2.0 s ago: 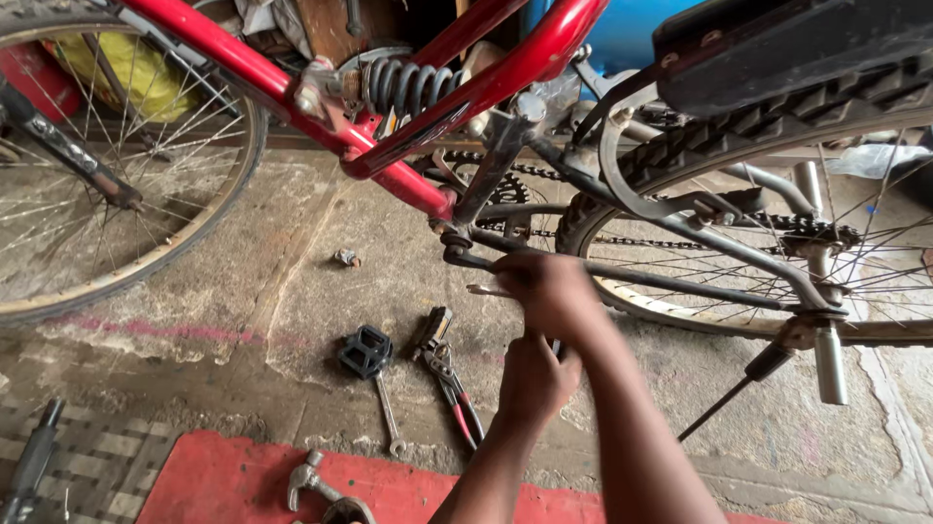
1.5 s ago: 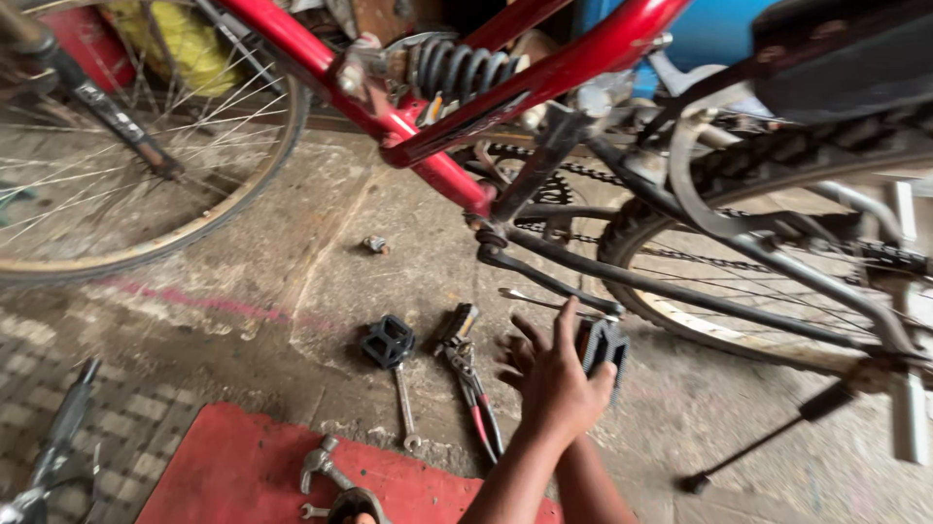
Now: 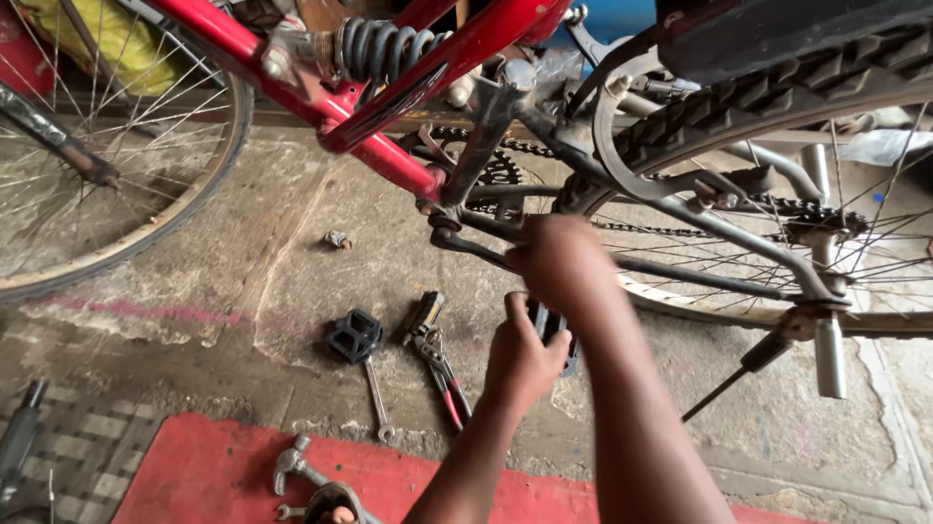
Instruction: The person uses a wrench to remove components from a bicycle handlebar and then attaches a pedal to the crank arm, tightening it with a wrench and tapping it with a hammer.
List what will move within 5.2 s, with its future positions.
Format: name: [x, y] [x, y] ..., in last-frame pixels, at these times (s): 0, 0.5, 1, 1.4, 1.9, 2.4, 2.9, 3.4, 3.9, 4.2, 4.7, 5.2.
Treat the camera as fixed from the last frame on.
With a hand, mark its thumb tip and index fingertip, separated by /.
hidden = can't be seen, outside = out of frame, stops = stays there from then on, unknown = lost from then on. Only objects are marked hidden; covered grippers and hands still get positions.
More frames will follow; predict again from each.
silver open-end wrench: [563, 297] [491, 288] [509, 291] [511, 287] [563, 300] [614, 312] [613, 305] [612, 298] [598, 312] [594, 307] [595, 296] [596, 282]
black pedal with orange reflector: [551, 332] [548, 326] [559, 324] [561, 315] [559, 334] [551, 345] [566, 331] [548, 338] [550, 334] [552, 335] [560, 338] [548, 341]
left hand: [561, 339]/[534, 307] [565, 343]/[531, 303] [572, 345]/[530, 291] [309, 465]/[287, 452] [559, 333]/[529, 291] [563, 341]/[536, 315] [558, 333]/[535, 310] [558, 321]/[548, 314] [562, 323]/[544, 315] [565, 325]/[547, 320] [572, 331]/[527, 302] [562, 331]/[544, 326]
right hand: [514, 257]/[525, 261] [521, 277]/[524, 259] [475, 335]/[461, 316] [500, 285]/[472, 265] [551, 329]/[545, 322] [644, 328]/[645, 322] [478, 272]/[481, 278] [671, 278]/[668, 280] [636, 308]/[625, 312] [634, 306]/[623, 307] [486, 278]/[489, 260] [677, 236]/[661, 259]

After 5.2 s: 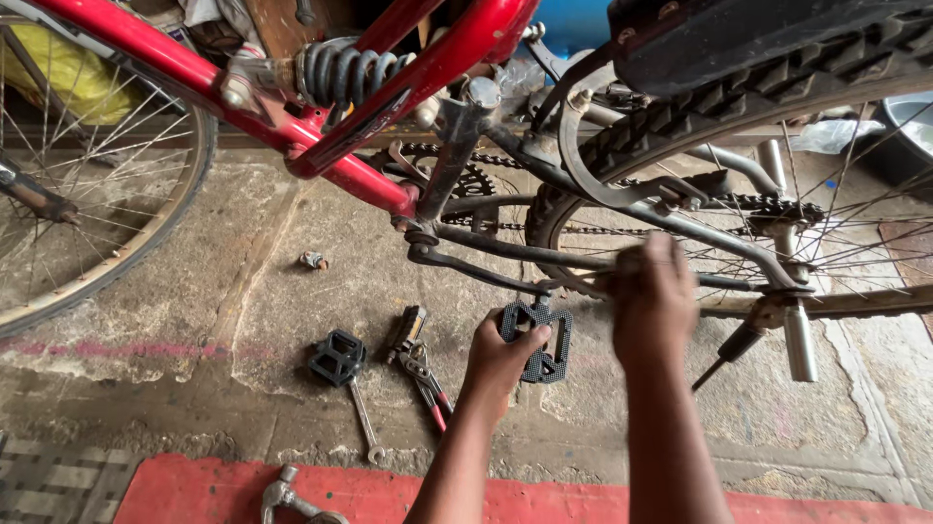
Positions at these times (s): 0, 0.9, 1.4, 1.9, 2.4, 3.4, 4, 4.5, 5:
silver open-end wrench: [580, 281] [593, 317] [594, 290] [617, 293] [640, 296] hidden [457, 305] [422, 298] [413, 294]
black pedal with orange reflector: [535, 342] [541, 344] [537, 337] [563, 329] [536, 343] [535, 359] [460, 346] [398, 336] [386, 342]
dark metal crank arm: [478, 272] [478, 272] [478, 272] [478, 272] [478, 272] [478, 272] [431, 280] [393, 271] [369, 272]
left hand: [549, 332]/[530, 327] [554, 334]/[537, 324] [552, 329]/[527, 320] [554, 328]/[526, 310] [548, 328]/[531, 315] [545, 334]/[523, 321] [453, 348]/[437, 343] [449, 309]/[418, 292] [446, 318]/[417, 295]
right hand: [658, 229]/[643, 253] [634, 321]/[616, 315] [658, 267]/[643, 282] [470, 254]/[483, 259] [687, 257]/[667, 274] [502, 259]/[503, 272] [510, 276]/[495, 281] [492, 283]/[486, 279] [455, 379]/[463, 381]

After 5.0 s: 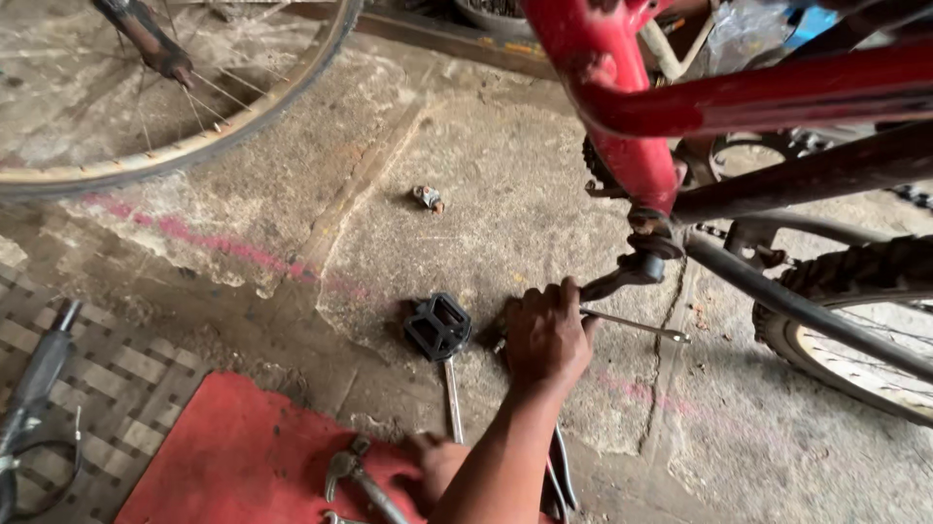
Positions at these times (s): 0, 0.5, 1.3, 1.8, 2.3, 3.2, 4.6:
silver open-end wrench: [630, 323] [630, 323] [630, 323] [549, 278] [542, 275] [526, 283] [497, 243]
black pedal with orange reflector: [513, 329] hidden hidden [476, 303] [470, 312] [459, 314] [426, 273]
steel claw hammer: [379, 498] [414, 467] outside [820, 391] [756, 367] [782, 364] [895, 435]
dark metal crank arm: [608, 282] [616, 275] [592, 266] [576, 256] [579, 257] [548, 257] [539, 232]
left hand: [597, 323]/[566, 282] [601, 315]/[566, 273] [554, 298]/[532, 253] [483, 257]/[482, 245] [489, 268]/[491, 266] [486, 284]/[475, 248] [429, 242]/[422, 213]
right hand: [562, 379]/[565, 381] [534, 413]/[541, 401] outside [927, 400]/[846, 381] [873, 394]/[809, 373] [872, 363]/[803, 351] [892, 349]/[806, 352]

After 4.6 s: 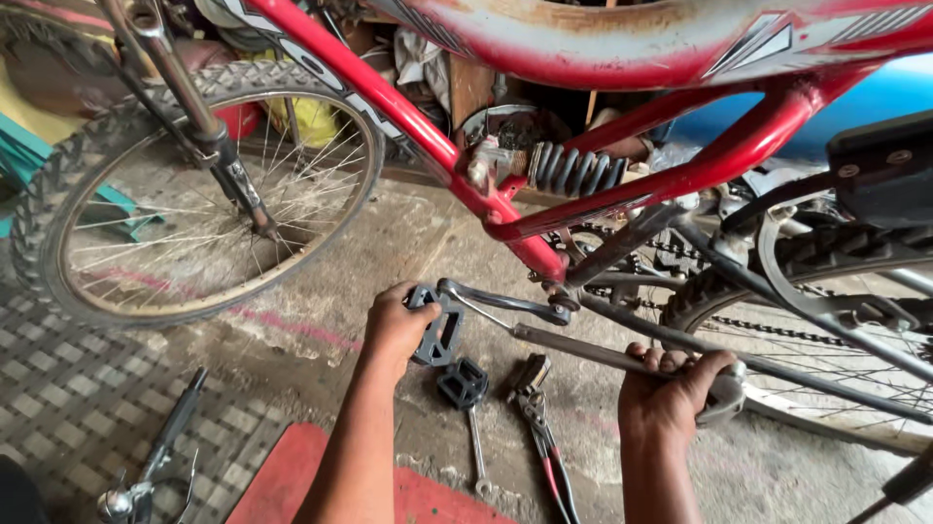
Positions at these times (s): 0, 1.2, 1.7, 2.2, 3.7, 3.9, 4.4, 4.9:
silver open-end wrench: [484, 313] [494, 332] [484, 316] [482, 302] [543, 293] [547, 297] [561, 294] [553, 287]
black pedal with orange reflector: [433, 325] [688, 436] stops
steel claw hammer: [630, 364] [660, 364] [647, 343] [572, 251] [777, 362] [786, 366] [873, 270] [828, 216]
left hand: [437, 311]/[434, 295] [521, 120]/outside unknown
right hand: [737, 360]/[687, 368] [750, 327]/[720, 342] [711, 300]/[692, 320] [563, 194]/[585, 198] outside/[877, 372] outside/[886, 383] outside outside

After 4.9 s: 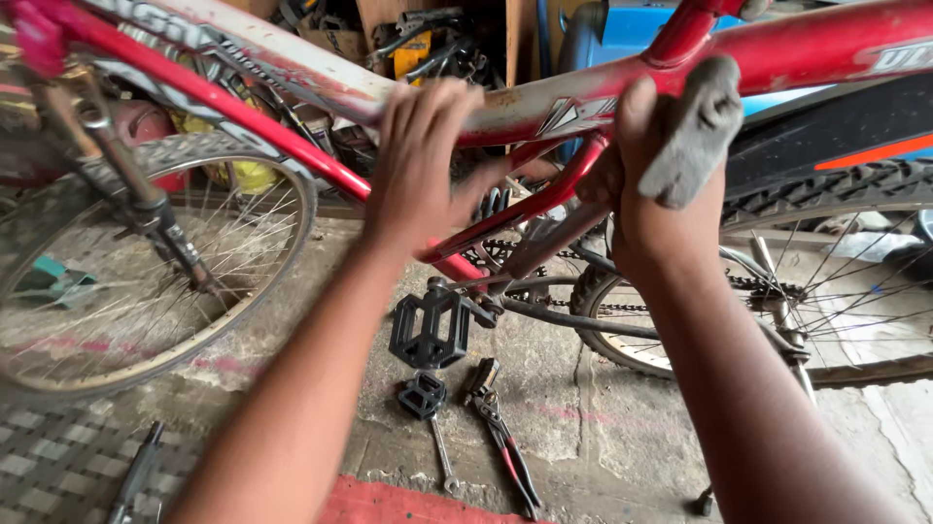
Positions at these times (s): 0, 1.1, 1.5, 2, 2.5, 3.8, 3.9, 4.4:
silver open-end wrench: [475, 282] [570, 308] [578, 308] [585, 306] [570, 315] [665, 340] [616, 367] hidden
black pedal with orange reflector: [430, 329] [430, 329] [430, 329] [430, 329] [430, 329] [430, 329] [430, 329] [550, 360]
steel claw hammer: [605, 208] [776, 313] [781, 309] [790, 259] [768, 238] [842, 273] [836, 272] [809, 283]
dark metal crank arm: [475, 309] hidden hidden hidden hidden hidden hidden [496, 326]
left hand: [500, 175]/[462, 105] [618, 104]/[556, 37] [618, 150]/[578, 100] [624, 157]/[575, 109] [613, 165]/[555, 93] [643, 353]/[646, 353] [593, 332]/[603, 339] [571, 363]/[535, 357]
right hand: [632, 83]/[643, 107] [911, 256]/[850, 288] [926, 248]/[862, 295] [891, 143]/[867, 199] [863, 121]/[842, 166] outside outside [889, 181]/[871, 219]

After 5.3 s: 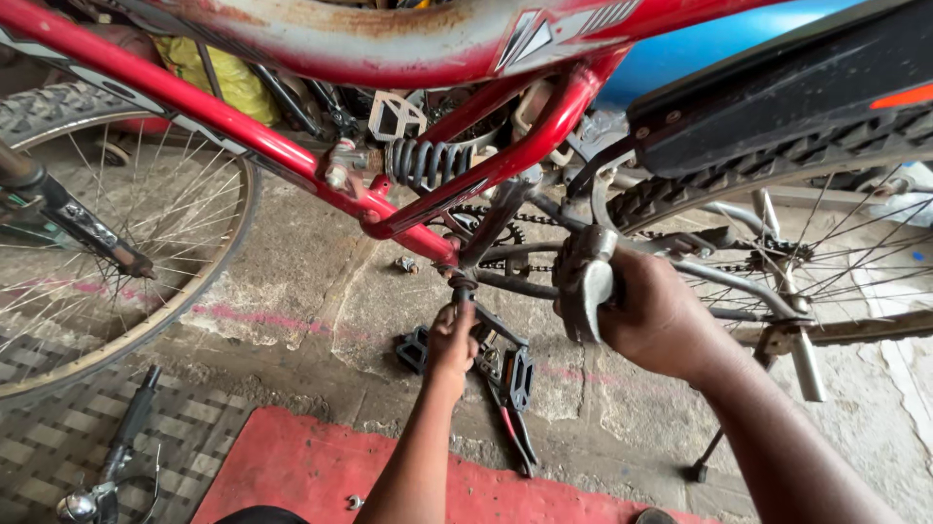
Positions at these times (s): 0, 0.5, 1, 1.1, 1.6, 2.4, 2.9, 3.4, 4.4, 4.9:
silver open-end wrench: hidden [435, 390] [450, 374] [448, 373] [449, 360] [454, 361] [448, 352] [445, 361] stops
steel claw hammer: [598, 288] [593, 281] [574, 384] [557, 368] [532, 360] [665, 349] [704, 345] [636, 348] [512, 410] [523, 460]
dark metal crank arm: [496, 325] [501, 325] [493, 319] [494, 322] [499, 315] [504, 313] [503, 307] [500, 312] stops
left hand: [470, 304]/[473, 315] [494, 306]/[485, 321] [459, 285]/[473, 302] [461, 283]/[472, 300] [465, 277]/[474, 294] [470, 276]/[477, 296] [467, 274]/[477, 288] [466, 276]/[475, 292] [463, 287]/[475, 305] [458, 295]/[466, 297]
right hand: [576, 306]/[573, 290] [570, 302]/[564, 285] [523, 334]/[534, 320] [521, 317]/[528, 303] [529, 327]/[517, 328] [615, 323]/[572, 326] [645, 339]/[619, 349] [582, 357]/[567, 366] [505, 393]/[506, 400] [506, 451]/[520, 450]

